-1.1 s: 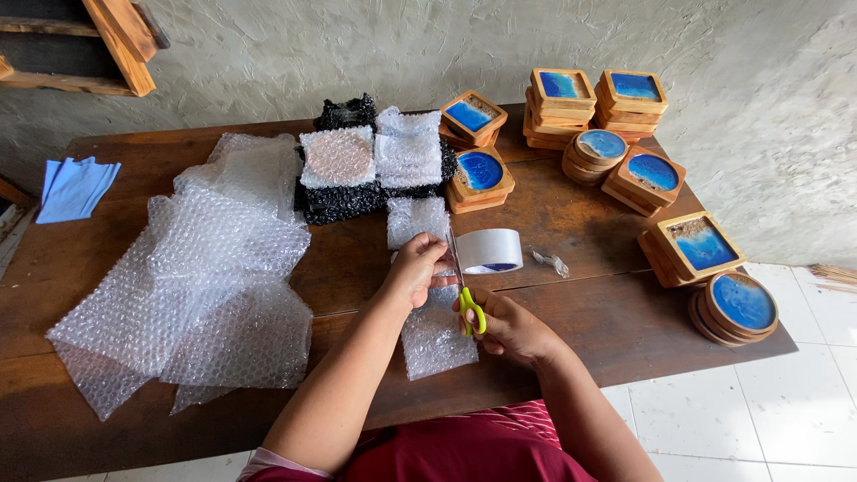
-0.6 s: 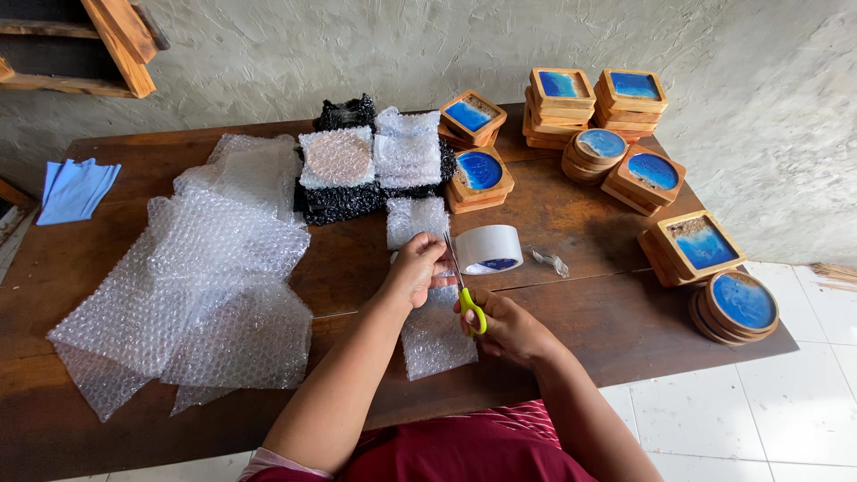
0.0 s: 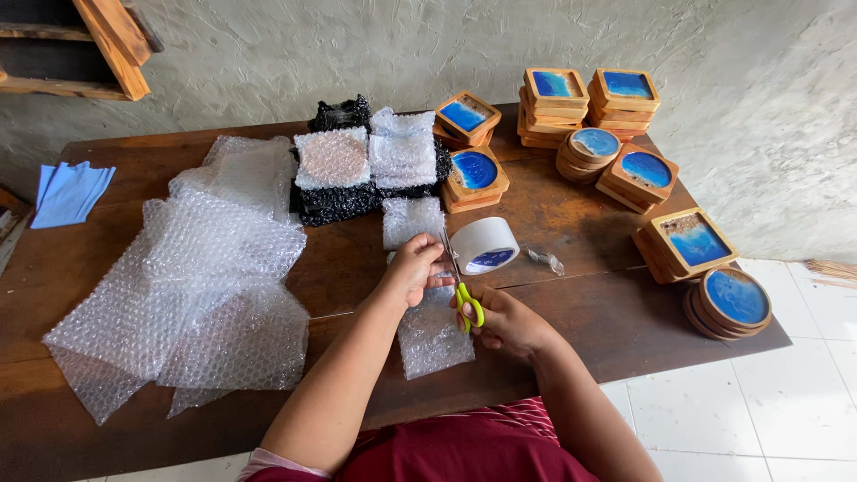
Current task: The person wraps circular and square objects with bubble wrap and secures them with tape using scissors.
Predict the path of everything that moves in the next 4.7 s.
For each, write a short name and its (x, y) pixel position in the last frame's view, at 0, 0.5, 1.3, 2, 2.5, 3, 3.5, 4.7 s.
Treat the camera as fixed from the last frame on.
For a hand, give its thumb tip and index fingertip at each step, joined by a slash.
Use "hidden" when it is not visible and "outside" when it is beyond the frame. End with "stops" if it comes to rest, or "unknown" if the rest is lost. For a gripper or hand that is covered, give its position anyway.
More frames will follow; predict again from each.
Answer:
yellow-green handled scissors: (462, 289) (461, 286) (544, 309) (520, 285) (513, 273) stops
roll of clear tape: (485, 245) (485, 245) (485, 245) (497, 240) (514, 238) (507, 240) stops
small piece of clear tape: hidden (445, 261) (451, 259) (455, 262) (457, 262) (442, 285) (447, 290) (439, 291)
left hand: (444, 244)/(441, 246) (445, 245)/(443, 248) (446, 243)/(443, 244) (453, 245)/(449, 248) (457, 246)/(455, 250) (441, 296)/(431, 293) (422, 287)/(434, 288) (424, 289)/(433, 292)
right hand: (457, 301)/(455, 310) (457, 303)/(457, 310) (557, 337)/(571, 326) (522, 312)/(539, 306) (522, 284)/(531, 288) (449, 284)/(444, 277) (463, 284)/(461, 287) (446, 293)/(448, 295)

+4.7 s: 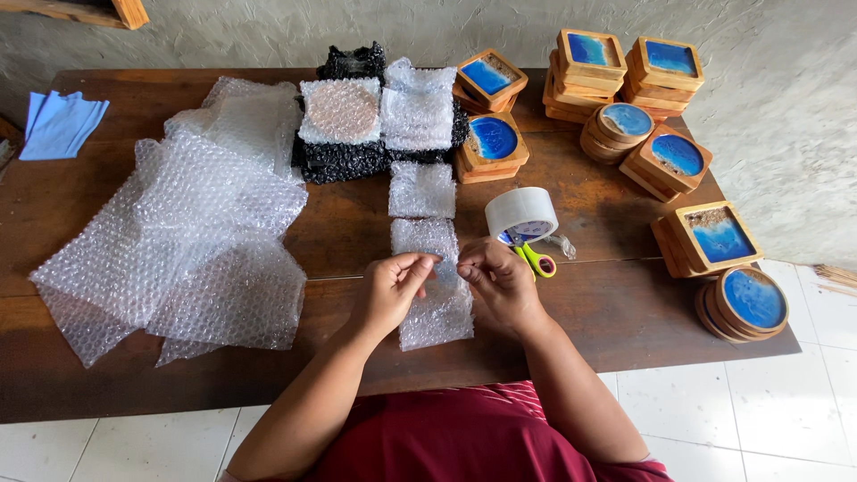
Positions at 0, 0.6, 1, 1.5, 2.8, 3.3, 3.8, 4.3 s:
narrow strip of clear bubble wrap: (433, 287) (430, 282) (431, 280) (429, 266) stops
left hand: (431, 262)/(441, 265) (407, 333)/(422, 323) (420, 356)/(425, 323) (414, 305)/(416, 306) (408, 289)/(419, 279) (421, 285)/(426, 282) (413, 281)/(423, 280) (419, 286)/(420, 282)
right hand: (455, 268)/(456, 270) (483, 324)/(448, 292) (483, 331)/(453, 283) (452, 315)/(455, 252) (453, 287)/(454, 246) (461, 273)/(462, 240) (430, 273)/(436, 269) (431, 280)/(431, 270)

